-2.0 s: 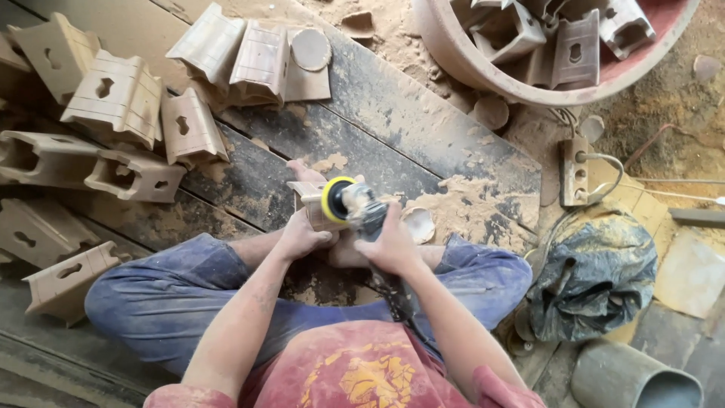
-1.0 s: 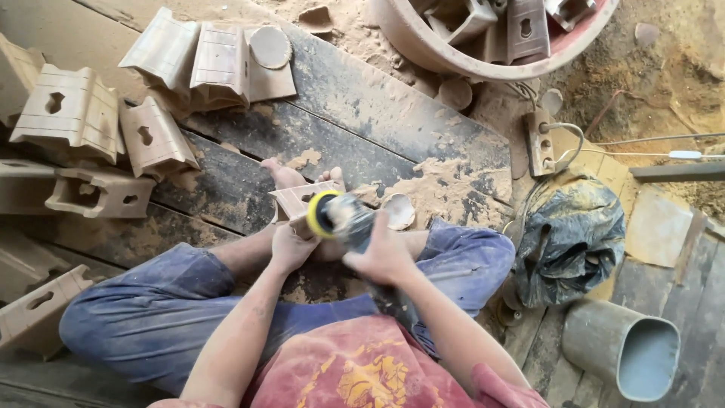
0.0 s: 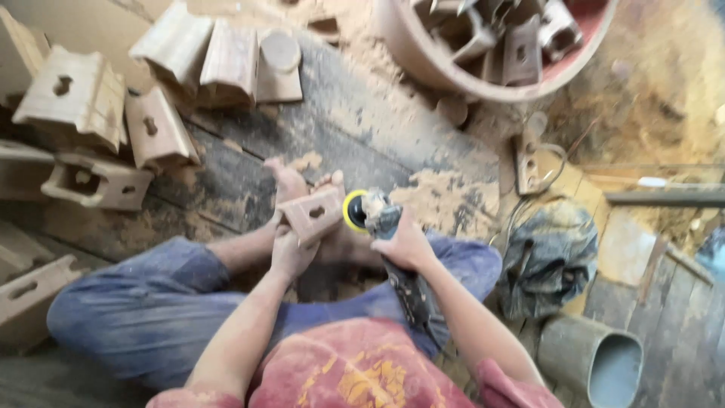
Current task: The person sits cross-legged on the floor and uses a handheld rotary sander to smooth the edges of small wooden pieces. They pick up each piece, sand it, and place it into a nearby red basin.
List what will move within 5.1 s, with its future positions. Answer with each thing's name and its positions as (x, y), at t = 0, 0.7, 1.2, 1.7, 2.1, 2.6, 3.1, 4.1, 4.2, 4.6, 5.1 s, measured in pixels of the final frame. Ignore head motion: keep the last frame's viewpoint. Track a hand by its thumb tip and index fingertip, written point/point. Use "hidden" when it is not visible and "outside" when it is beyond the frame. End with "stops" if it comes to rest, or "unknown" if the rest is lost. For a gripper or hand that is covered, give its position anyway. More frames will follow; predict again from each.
handheld rotary sander with yellow pad: (384, 222) (406, 218) (394, 228) (338, 219) (373, 217) (385, 222) (386, 228) (330, 271) (336, 264) (407, 238) (451, 246)
hollow wooden piece with keyhole cutout: (312, 215) (313, 218) (310, 206) (286, 200) (304, 210) (314, 214) (319, 217) (316, 218) (315, 218) (310, 224) (353, 179)
left hand: (325, 235)/(312, 232) (324, 233)/(315, 227) (318, 230)/(299, 205) (316, 236)/(312, 219) (319, 238)/(312, 228) (322, 244)/(312, 239) (326, 245)/(313, 241) (323, 244)/(308, 241) (323, 245)/(307, 242) (303, 233)/(293, 223) (356, 190)/(339, 175)
right hand: (371, 252)/(395, 220) (389, 233)/(418, 212) (375, 250)/(405, 223) (327, 251)/(352, 213) (356, 245)/(383, 216) (366, 247)/(395, 220) (375, 252)/(402, 226) (331, 301)/(346, 258) (336, 295)/(352, 255) (388, 256)/(420, 234) (434, 258)/(460, 243)

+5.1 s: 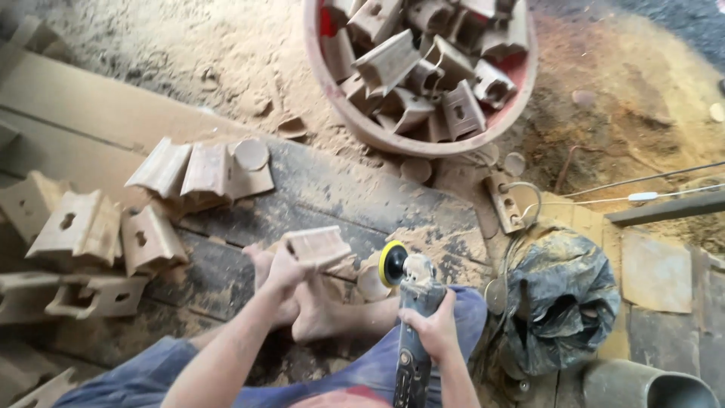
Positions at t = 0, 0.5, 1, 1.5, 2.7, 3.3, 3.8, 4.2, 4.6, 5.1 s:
handheld rotary sander with yellow pad: (420, 297) (437, 298) (414, 298) (389, 298) (317, 288) (294, 305) (318, 304) (350, 286) (302, 324) (302, 329)
hollow wooden piece with keyhole cutout: (317, 247) (427, 82) (449, 112) stops
hollow wooden piece with keyhole cutout: (207, 172) (207, 172) (206, 174) (282, 263) (261, 282) (282, 274) (280, 285) (290, 290) stops
left hand: (320, 257)/(307, 246) (345, 114)/(324, 107) (226, 180)/(221, 185) (276, 268)/(274, 259) (296, 306)/(286, 289) (302, 315)/(293, 308) (303, 314)/(296, 313) (309, 317)/(300, 316) (312, 318)/(301, 316) (316, 319)/(302, 315)
right hand: (402, 312)/(432, 292) (418, 314)/(448, 295) unknown

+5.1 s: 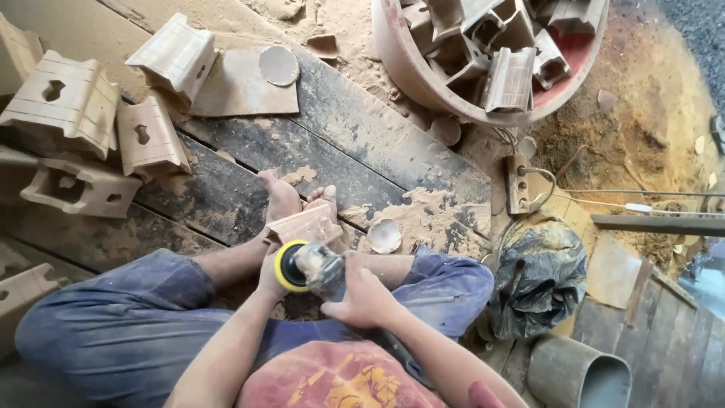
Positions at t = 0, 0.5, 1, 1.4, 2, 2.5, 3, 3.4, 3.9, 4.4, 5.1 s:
handheld rotary sander with yellow pad: (325, 274) (394, 253) (377, 240) (318, 236) (370, 233) (380, 241) (351, 255) (325, 278) (399, 256) (391, 247) (324, 234)
hollow wooden piece with keyhole cutout: (305, 227) (303, 234) (298, 219) (316, 213) (300, 224) (305, 229) (300, 231) (308, 233) (303, 236) (304, 220) (275, 213)
left hand: (318, 263)/(303, 256) (312, 248)/(296, 231) (308, 241)/(282, 210) (316, 246)/(310, 222) (311, 254)/(304, 244) (314, 257)/(305, 251) (319, 264)/(308, 251) (324, 271)/(312, 251) (316, 268)/(307, 243) (311, 243)/(283, 216) (316, 250)/(313, 216)
right hand: (322, 307)/(344, 267) (378, 274)/(407, 251) (363, 265)/(391, 235) (311, 264)/(332, 223) (355, 262)/(384, 233) (362, 269)/(390, 241) (339, 290)/(365, 252) (323, 310)/(342, 267) (384, 279)/(413, 256) (375, 270)/(406, 246) (319, 265)/(341, 228)

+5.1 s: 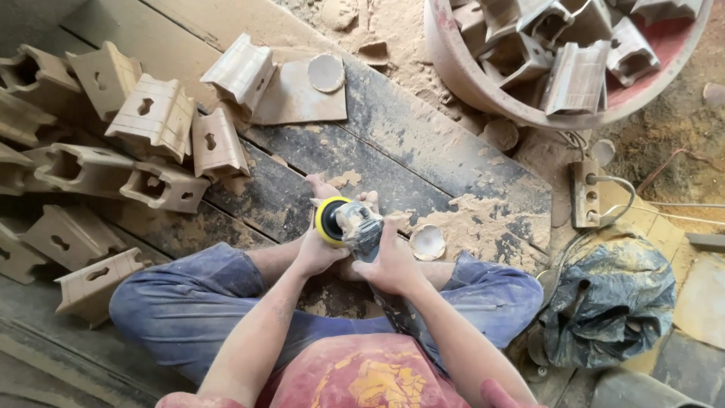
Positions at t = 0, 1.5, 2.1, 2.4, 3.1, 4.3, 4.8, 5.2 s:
handheld rotary sander with yellow pad: (362, 235) (400, 255) (394, 256) (441, 259) (392, 232) (411, 240) (389, 257) (354, 277)
hollow wooden piece with keyhole cutout: (319, 211) (346, 228) (343, 228) (345, 229) (331, 213) (342, 222) (342, 229) (350, 227)
left hand: (356, 249)/(354, 216) (360, 256)/(344, 251) (360, 256)/(345, 250) (346, 250)/(344, 238) (343, 241)/(337, 215) (345, 252)/(334, 249) (350, 251)/(339, 250) (353, 251)/(342, 248)
right hand: (356, 264)/(380, 229) (385, 285)/(412, 256) (381, 284)/(408, 254) (420, 279)/(456, 258) (377, 261)/(404, 226) (393, 269)/(422, 244) (376, 286)/(403, 255) (356, 309)/(376, 269)

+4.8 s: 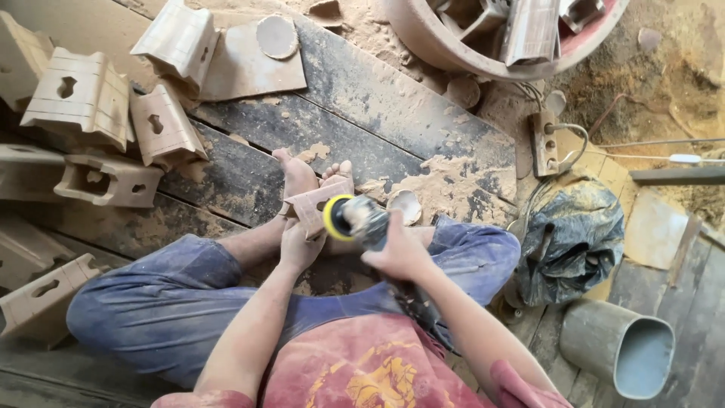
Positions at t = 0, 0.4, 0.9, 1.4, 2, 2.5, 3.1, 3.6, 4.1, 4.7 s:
handheld rotary sander with yellow pad: (370, 227) (338, 251) (419, 221) (415, 223) (468, 231) (464, 213) (459, 193) (439, 219) (403, 214) (345, 198)
hollow wooden piece with keyhole cutout: (316, 207) (324, 204) (321, 201) (316, 195) outside outside stops
hollow wooden piece with keyhole cutout: (177, 42) (177, 42) (177, 42) (177, 42) (177, 42) (177, 42) (209, 49) (321, 187) (315, 194) (285, 189)
left hand: (328, 229)/(316, 230) (331, 228)/(319, 226) (327, 222)/(321, 214) (326, 224)/(304, 201) (513, 0)/outside (300, 82)/(272, 65) (191, 46)/(193, 54) (310, 180)/(305, 191) (316, 208)/(309, 181) (328, 219)/(314, 197)
right hand: (361, 257)/(384, 224) (344, 283)/(358, 241) (404, 244)/(435, 218) (398, 248)/(430, 219) (452, 248)/(480, 226) unknown

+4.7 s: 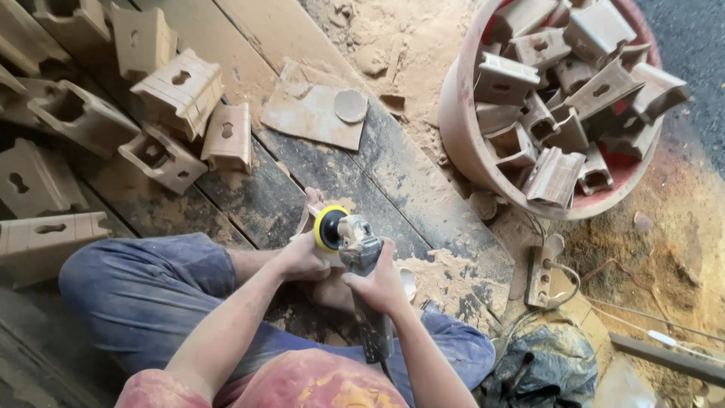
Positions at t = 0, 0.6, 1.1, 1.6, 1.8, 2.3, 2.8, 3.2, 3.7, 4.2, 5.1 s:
handheld rotary sander with yellow pad: (361, 253) (382, 272) (402, 283) (394, 283) (380, 286) (410, 286) (406, 277) (352, 249) (399, 271) (394, 276) (361, 289)
hollow wooden piece with keyhole cutout: (314, 224) (325, 236) (330, 246) (332, 251) (331, 252) (331, 252) (339, 235) (321, 234) (334, 235) (333, 244) (327, 247)
left hand: (334, 266)/(328, 241) (341, 268)/(334, 254) (334, 276)/(320, 269) (335, 280)/(320, 274) (339, 279)/(320, 273) (341, 285)/(327, 262) (329, 260)/(320, 221) (337, 261)/(318, 192) (328, 268)/(322, 255) (328, 273)/(319, 267) (329, 277)/(319, 270)
right hand: (342, 278)/(373, 245) (364, 291)/(393, 270) (379, 301)/(415, 283) (373, 304)/(405, 285) (356, 315)/(392, 290) (391, 305)/(423, 287) (384, 294)/(419, 279) (332, 273)/(365, 243) (381, 285)/(412, 273) (373, 296)/(406, 278) (340, 317)/(373, 288)

